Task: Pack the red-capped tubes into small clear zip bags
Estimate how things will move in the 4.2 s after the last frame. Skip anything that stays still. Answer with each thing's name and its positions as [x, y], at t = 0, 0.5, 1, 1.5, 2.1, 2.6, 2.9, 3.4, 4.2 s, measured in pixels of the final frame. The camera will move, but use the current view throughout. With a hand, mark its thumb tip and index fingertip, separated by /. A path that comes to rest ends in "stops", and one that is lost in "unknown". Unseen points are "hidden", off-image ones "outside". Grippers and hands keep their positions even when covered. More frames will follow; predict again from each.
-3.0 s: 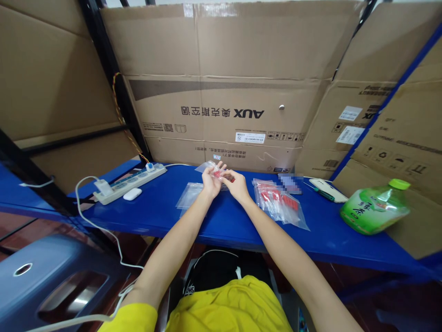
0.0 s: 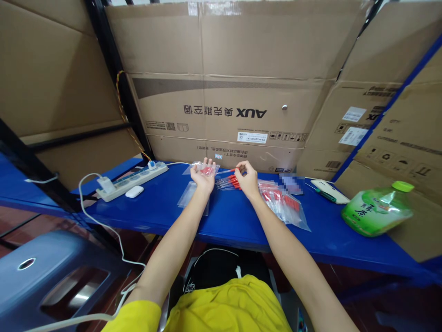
clear zip bag: [202, 170] [207, 166] [213, 163] [213, 165] [214, 165] [213, 167] [213, 167] [214, 168] [240, 173]
red-capped tube: [227, 171] [213, 174] [216, 171] hidden hidden hidden hidden hidden hidden
left hand: [196, 165]/[200, 163] [206, 163]/[209, 155] [215, 164]/[219, 152] [214, 164]/[219, 154] [216, 163]/[226, 156] [215, 164]/[217, 159] [216, 165]/[216, 159] [213, 164]/[222, 156] [217, 158]/[220, 158]
right hand: [237, 170]/[237, 169] [219, 180]/[218, 177] [219, 179]/[221, 180] [218, 179]/[219, 178] [221, 176]/[222, 172] [220, 176]/[220, 175] [221, 175]/[219, 173] [224, 177]/[220, 170] [248, 160]/[247, 164]

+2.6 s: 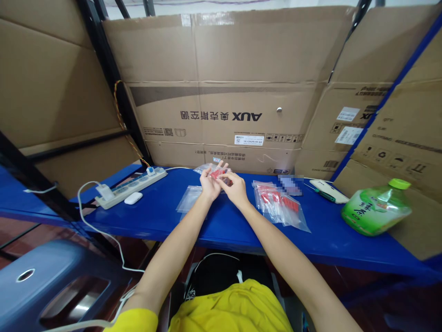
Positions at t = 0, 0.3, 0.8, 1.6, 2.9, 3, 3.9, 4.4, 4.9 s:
clear zip bag: [211, 171] [211, 172] [212, 172] [238, 176] [231, 182] [231, 182] [229, 181] stops
left hand: [212, 168]/[214, 163] [213, 169]/[214, 163] [211, 168]/[219, 160] [215, 162]/[218, 161] [231, 169]/[231, 173] stops
right hand: [218, 180]/[218, 179] [219, 178]/[217, 177] [222, 181]/[218, 174] [245, 163]/[245, 166] [231, 171]/[232, 174] stops

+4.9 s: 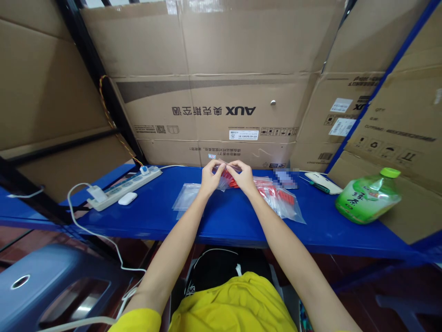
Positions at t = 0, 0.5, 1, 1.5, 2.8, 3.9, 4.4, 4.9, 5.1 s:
clear zip bag: [223, 177] [223, 177] [224, 178] [226, 175] [286, 200] [286, 204] stops
clear zip bag: [187, 196] [187, 196] [187, 196] [187, 196] [187, 196] [187, 196] [189, 197] [189, 174] [214, 155]
left hand: [225, 164]/[225, 168] [224, 164]/[223, 166] [226, 165]/[226, 167] [222, 162]/[222, 164] [232, 174]/[230, 182] [235, 182]/[233, 188] [238, 187]/[235, 191] unknown
right hand: [228, 166]/[228, 168] [229, 165]/[229, 166] [229, 165]/[228, 166] [234, 161]/[235, 166] [273, 183]/[284, 186] [251, 169]/[251, 165] [195, 188]/[195, 185] [203, 166]/[201, 163] [231, 153]/[234, 151]

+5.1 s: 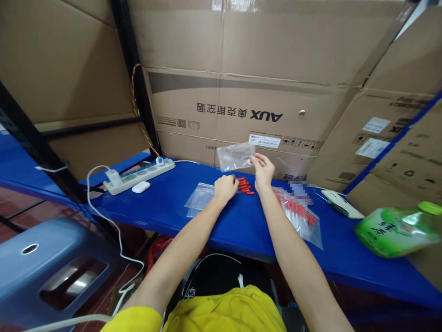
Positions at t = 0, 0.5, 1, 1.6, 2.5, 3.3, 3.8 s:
clear zip bag: [235, 157] [229, 164] [230, 170] [236, 170] [237, 167] [245, 158] [227, 165]
left hand: [237, 179]/[235, 184] [238, 168]/[237, 169] [234, 168]/[235, 172] [235, 170]/[235, 173] [240, 175]/[239, 177] [237, 164]/[238, 168] [224, 161]/[230, 156]
right hand: [251, 157]/[253, 155] [237, 169]/[238, 169] [237, 170]/[237, 169] [238, 172]/[236, 172] [242, 172]/[242, 165] [244, 166]/[247, 163] [236, 170]/[238, 171]

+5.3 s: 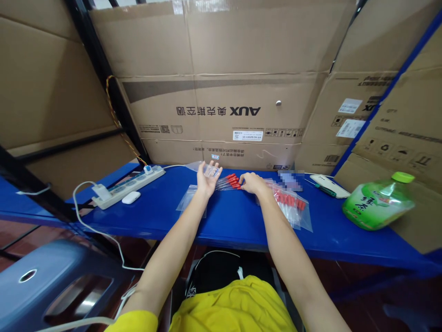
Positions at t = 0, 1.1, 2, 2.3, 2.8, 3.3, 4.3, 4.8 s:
red-capped tube: [231, 186] [217, 166] [209, 169] [211, 169] [205, 169] [200, 171] stops
red-capped tube: hidden hidden hidden hidden hidden [230, 181] [227, 194] [226, 171]
left hand: [206, 162]/[207, 163] [194, 163]/[197, 161] [214, 167]/[214, 156] [217, 168]/[217, 157] [208, 167]/[208, 160] [201, 167]/[201, 161] stops
right hand: [243, 188]/[240, 185] [228, 165]/[226, 166] [219, 175]/[217, 173] [219, 175]/[219, 174] [224, 176]/[218, 171] [237, 187]/[235, 179] [233, 195]/[235, 194] [233, 172]/[234, 172]

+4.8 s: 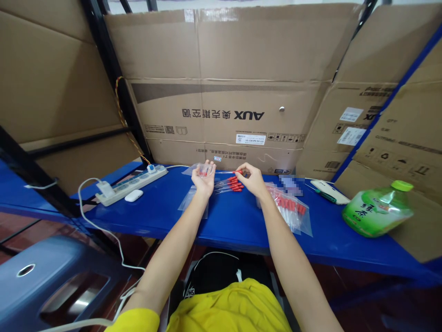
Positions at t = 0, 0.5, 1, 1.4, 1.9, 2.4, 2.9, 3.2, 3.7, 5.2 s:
clear zip bag: [199, 171] [210, 169] [217, 167] [219, 168] [208, 173] [205, 170] [195, 171] [202, 171] [212, 168] [218, 169]
red-capped tube: [229, 172] [217, 174] [218, 171] hidden hidden hidden hidden hidden hidden hidden
red-capped tube: hidden hidden hidden hidden [230, 184] [228, 190] [228, 172] [215, 178] [214, 173] hidden
left hand: [201, 167]/[202, 162] [217, 170]/[217, 161] [224, 174]/[224, 161] [225, 174]/[225, 163] [214, 173]/[211, 169] [209, 170]/[206, 169] [195, 168]/[197, 165] [203, 167]/[204, 164] [217, 171]/[216, 160] [223, 172]/[231, 165]
right hand: [236, 174]/[236, 174] [225, 178]/[222, 174] [228, 176]/[228, 174] [230, 176]/[228, 174] [238, 184]/[234, 180] [235, 189]/[233, 187] [236, 173]/[235, 174] [221, 180]/[223, 180] [220, 181]/[221, 179] [223, 179]/[223, 177]

